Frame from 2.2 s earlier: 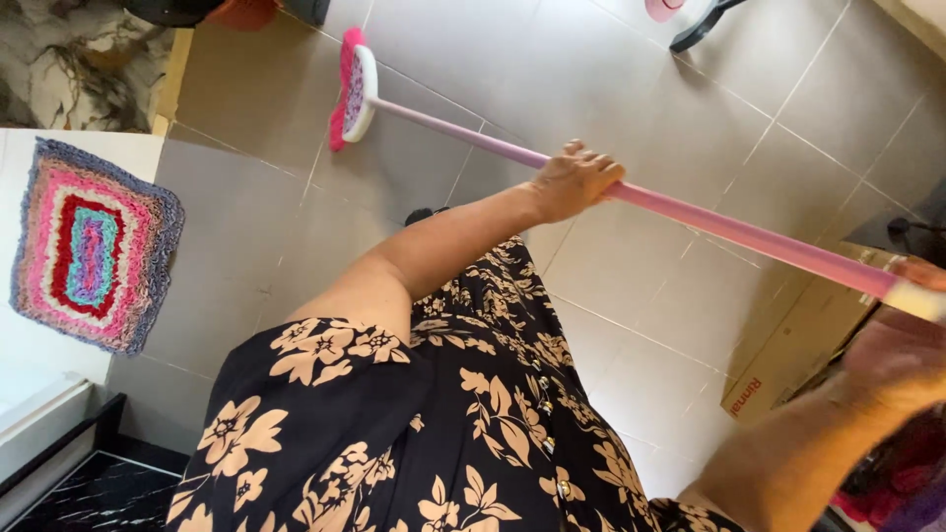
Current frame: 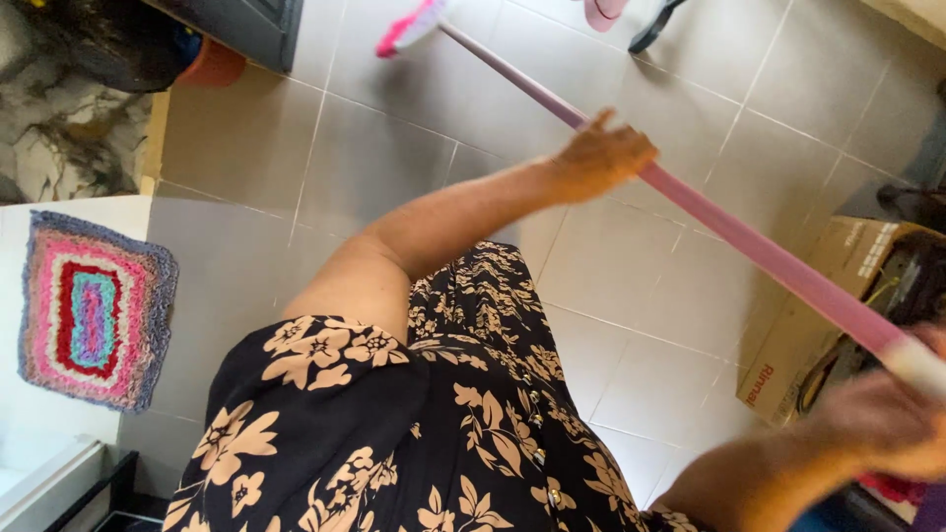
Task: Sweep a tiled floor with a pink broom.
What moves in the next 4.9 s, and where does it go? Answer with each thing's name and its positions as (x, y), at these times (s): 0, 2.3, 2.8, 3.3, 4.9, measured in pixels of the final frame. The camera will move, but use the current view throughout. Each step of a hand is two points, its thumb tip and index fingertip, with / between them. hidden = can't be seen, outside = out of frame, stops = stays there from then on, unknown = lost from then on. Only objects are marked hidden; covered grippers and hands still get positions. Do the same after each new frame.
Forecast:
pink broom: (659, 180) (547, 161) (723, 244) (601, 200) (571, 187)
left hand: (633, 175)/(652, 154) (536, 153)/(534, 142) (701, 249)/(711, 233) (586, 195)/(596, 181) (550, 181)/(558, 170)
right hand: (920, 371)/(932, 345) (793, 277)/(820, 253) unknown

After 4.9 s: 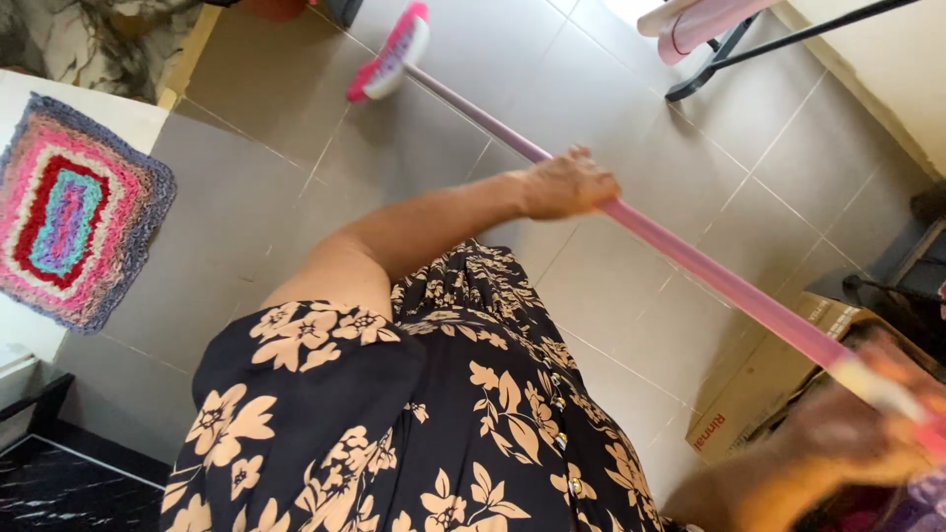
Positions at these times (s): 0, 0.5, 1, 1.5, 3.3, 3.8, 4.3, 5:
pink broom: (627, 216) (570, 171) (725, 284) (648, 221) (712, 257) (622, 193) (648, 141) (745, 260)
left hand: (603, 206)/(612, 197) (551, 165)/(555, 157) (697, 286)/(711, 274) (626, 220)/(632, 209) (688, 252)/(703, 238) (595, 197)/(600, 180) (615, 135)/(626, 122) (704, 233)/(728, 230)
right hand: (889, 416)/(908, 397) (766, 318)/(782, 301) unknown

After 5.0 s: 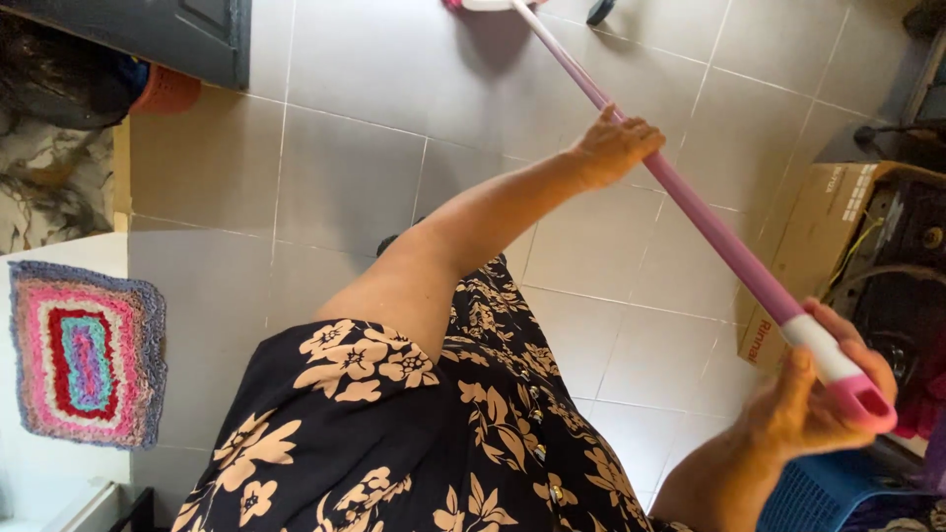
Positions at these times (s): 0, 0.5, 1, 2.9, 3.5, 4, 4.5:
pink broom: (664, 171) (687, 262) (613, 263) (502, 191) (449, 163) (636, 215) (530, 185)
left hand: (636, 152)/(658, 140) (665, 238)/(684, 225) (582, 264)/(597, 250) (490, 177)/(494, 162) (451, 148)/(452, 140) (610, 228)/(622, 208) (508, 185)/(505, 174)
right hand: (801, 347)/(857, 345) (877, 499)/(911, 482) (926, 439)/(926, 395) (785, 348)/(803, 307) (639, 268)/(666, 243) unknown

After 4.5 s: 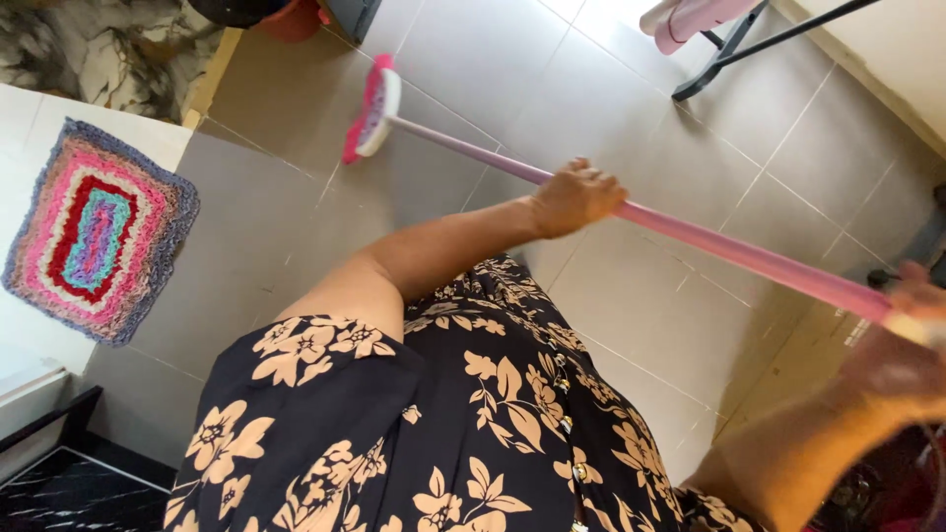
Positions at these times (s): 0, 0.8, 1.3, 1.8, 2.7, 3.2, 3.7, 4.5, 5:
pink broom: (636, 213) (611, 164) (734, 261) (654, 209) (643, 155) (737, 258) (671, 219) (645, 135) (747, 231)
left hand: (614, 207)/(616, 197) (587, 150)/(591, 147) (704, 260)/(722, 244) (634, 204)/(639, 194) (614, 140)/(620, 137) (710, 252)/(729, 241) (646, 214)/(653, 203) (609, 124)/(622, 118) (706, 210)/(717, 210)

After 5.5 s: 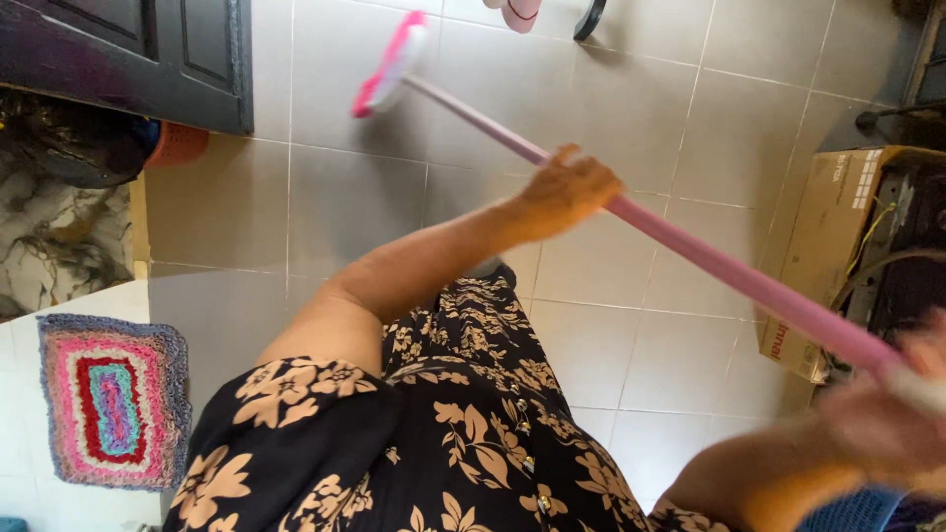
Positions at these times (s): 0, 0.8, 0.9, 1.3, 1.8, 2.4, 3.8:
pink broom: (630, 211) (629, 164) (644, 171) (662, 251) (641, 312) (460, 267) (518, 257)
left hand: (603, 206)/(617, 193) (603, 144)/(621, 136) (615, 151)/(635, 142) (638, 227)/(657, 218) (622, 290)/(634, 278) (461, 240)/(458, 234) (503, 253)/(501, 240)

